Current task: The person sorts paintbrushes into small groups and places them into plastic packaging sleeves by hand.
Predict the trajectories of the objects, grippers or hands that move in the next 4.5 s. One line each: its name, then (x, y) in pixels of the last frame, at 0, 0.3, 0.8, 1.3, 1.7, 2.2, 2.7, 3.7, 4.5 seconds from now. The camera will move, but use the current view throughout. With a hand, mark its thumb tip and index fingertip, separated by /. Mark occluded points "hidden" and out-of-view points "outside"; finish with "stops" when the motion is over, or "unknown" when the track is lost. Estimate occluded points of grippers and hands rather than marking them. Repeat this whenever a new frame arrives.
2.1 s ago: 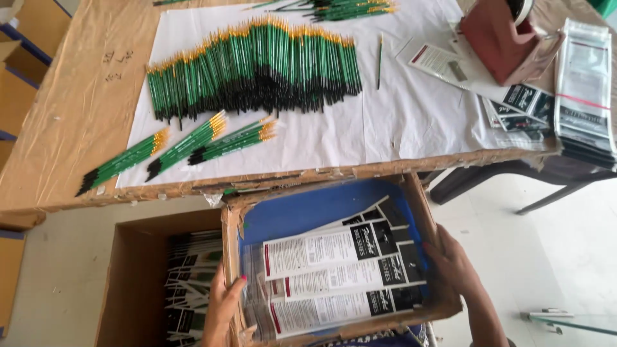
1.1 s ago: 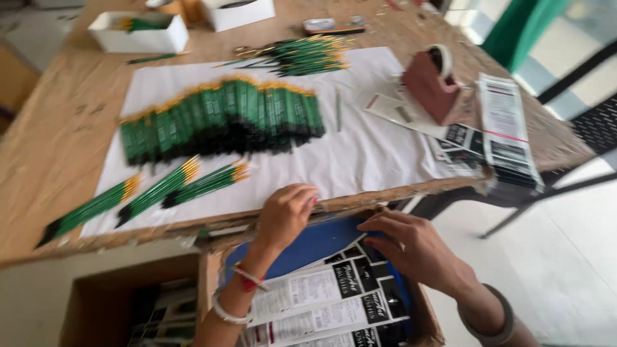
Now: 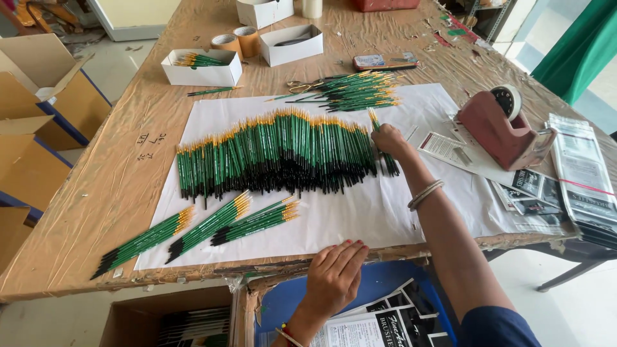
bunch of green paintbrushes: (385, 145) (418, 144) (373, 195) (367, 195) stops
left hand: (358, 264)/(365, 248) (365, 256)/(367, 241) (384, 209)/(379, 208) (387, 221)/(393, 210) (389, 225)/(390, 211) (388, 223)/(395, 206) (389, 226)/(391, 213) (385, 224)/(385, 214) (382, 218)/(386, 207)
right hand: (374, 136)/(377, 141) (396, 153)/(389, 139) (363, 217)/(357, 215) (357, 229)/(353, 218) (360, 227)/(359, 205) (358, 228)/(355, 221) (358, 230)/(357, 213) (358, 230)/(355, 222) (358, 230)/(353, 224)

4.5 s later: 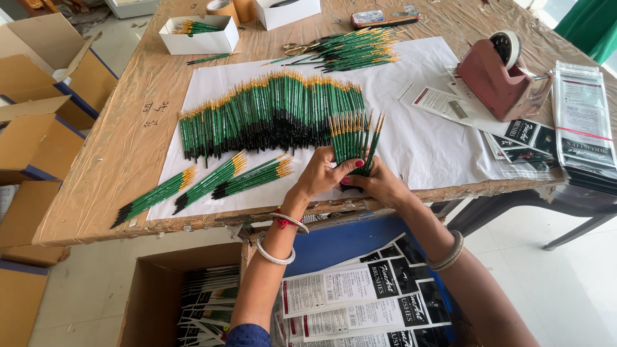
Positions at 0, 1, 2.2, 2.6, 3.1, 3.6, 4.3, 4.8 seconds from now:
bunch of green paintbrushes: (353, 148) (354, 147) (355, 149) (356, 153) (355, 153) (354, 160) (349, 177) (345, 172)
single green paintbrush: hidden hidden hidden (298, 93) (314, 144) (273, 120) (320, 87) (348, 67)
left hand: (361, 164)/(365, 154) (346, 152)/(341, 150) (347, 152)/(342, 151) (301, 97)/(304, 96) (339, 154)/(334, 150) (300, 121)/(299, 122) (376, 55)/(366, 34) (255, 18)/outside
right hand: (345, 178)/(340, 174) (343, 176)/(336, 172) (344, 178)/(337, 176) (344, 181)/(335, 175) (343, 180)/(335, 175) (342, 184)/(333, 179) (339, 193)/(332, 193) (333, 188)/(324, 190)

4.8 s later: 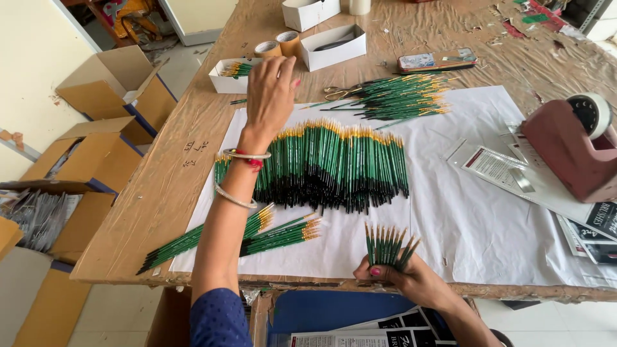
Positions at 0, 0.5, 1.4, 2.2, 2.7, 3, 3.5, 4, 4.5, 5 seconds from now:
bunch of green paintbrushes: (388, 253) (390, 234) (386, 235) (392, 237) (388, 234) (387, 231) (391, 247) (340, 246) stops
bunch of green paintbrushes: hidden hidden hidden hidden hidden hidden hidden hidden (400, 168) (430, 157)
left hand: (303, 83)/(299, 63) (399, 260)/(406, 242) (361, 224)/(373, 202) (383, 219)/(377, 213) (388, 216)/(382, 213) (391, 218)/(393, 215) (414, 259)/(406, 250) (363, 253)/(340, 244) (369, 258)/(346, 227) (366, 250)/(346, 224)
right hand: (373, 270)/(361, 271) (374, 259)/(367, 254) (373, 265)/(365, 258) (376, 260)/(364, 250) (375, 255)/(368, 251) (376, 257)/(367, 253) (375, 275)/(368, 255) (423, 185)/(421, 184) (390, 155)/(410, 151) (415, 149)/(424, 152)

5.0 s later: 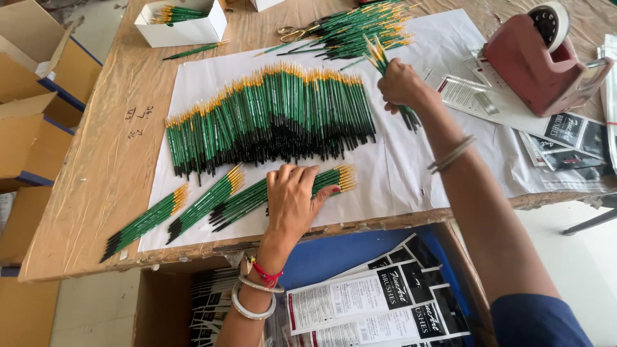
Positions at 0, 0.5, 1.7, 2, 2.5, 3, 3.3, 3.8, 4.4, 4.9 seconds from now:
bunch of green paintbrushes: (313, 185) (304, 205) stops
bunch of green paintbrushes: (395, 87) (403, 155) (379, 156) stops
left hand: (340, 190)/(316, 167) (330, 168)/(341, 147) (398, 181)/(400, 171) (398, 185)/(409, 167) (400, 186)/(399, 172) (402, 192)/(398, 179) (403, 192)/(398, 177) (402, 189)/(395, 176) (360, 145)/(357, 135) (343, 135)/(354, 133)
right hand: (380, 80)/(390, 83) (379, 174)/(371, 180) (368, 187)/(364, 170) (369, 190)/(364, 180) (370, 191)/(366, 175) (371, 190)/(364, 177) (368, 194)/(364, 176) (371, 187)/(365, 173) (365, 188)/(352, 179) (364, 188)/(351, 174)

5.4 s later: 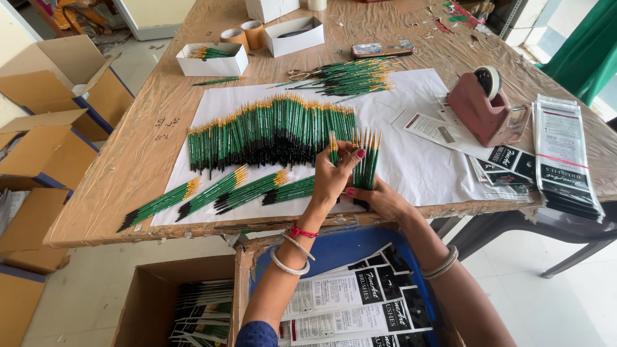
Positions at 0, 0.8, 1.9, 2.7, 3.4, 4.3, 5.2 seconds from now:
bunch of green paintbrushes: (361, 166) (354, 167) (374, 181) (366, 180) (345, 191) stops
bunch of green paintbrushes: hidden hidden hidden (366, 133) (424, 162) (383, 171) (384, 169)
left hand: (354, 150)/(352, 152) (359, 151)/(361, 152) (397, 193)/(372, 178) (383, 187)/(372, 174) (377, 163)/(375, 147) (400, 191)/(398, 182) (381, 170)/(380, 163)
right hand: (349, 191)/(343, 183) (351, 192)/(341, 186) (393, 131)/(393, 132) (355, 121)/(368, 124) (409, 171)/(401, 179) (372, 199)/(368, 189) (371, 196)/(365, 190)

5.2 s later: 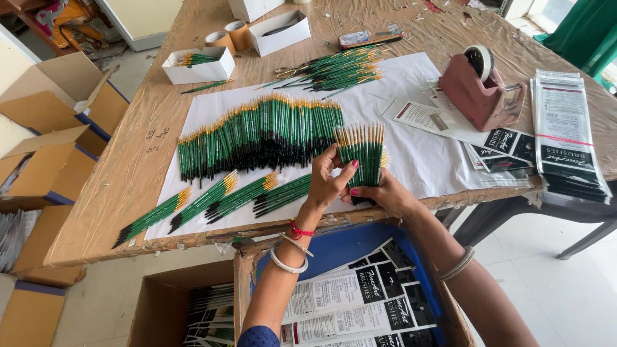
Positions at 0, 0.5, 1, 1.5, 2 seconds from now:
single green paintbrush: (341, 154) (271, 111) (188, 74) (176, 91) (176, 91)
left hand: (356, 163)/(355, 156) (278, 111)/(281, 104) (202, 66)/(204, 57) (353, 151)/(360, 142) (360, 151)/(364, 142)
right hand: (352, 191)/(346, 185) (356, 193)/(346, 188) (350, 192)/(344, 189) (348, 183)/(341, 179) (341, 183)/(335, 179)

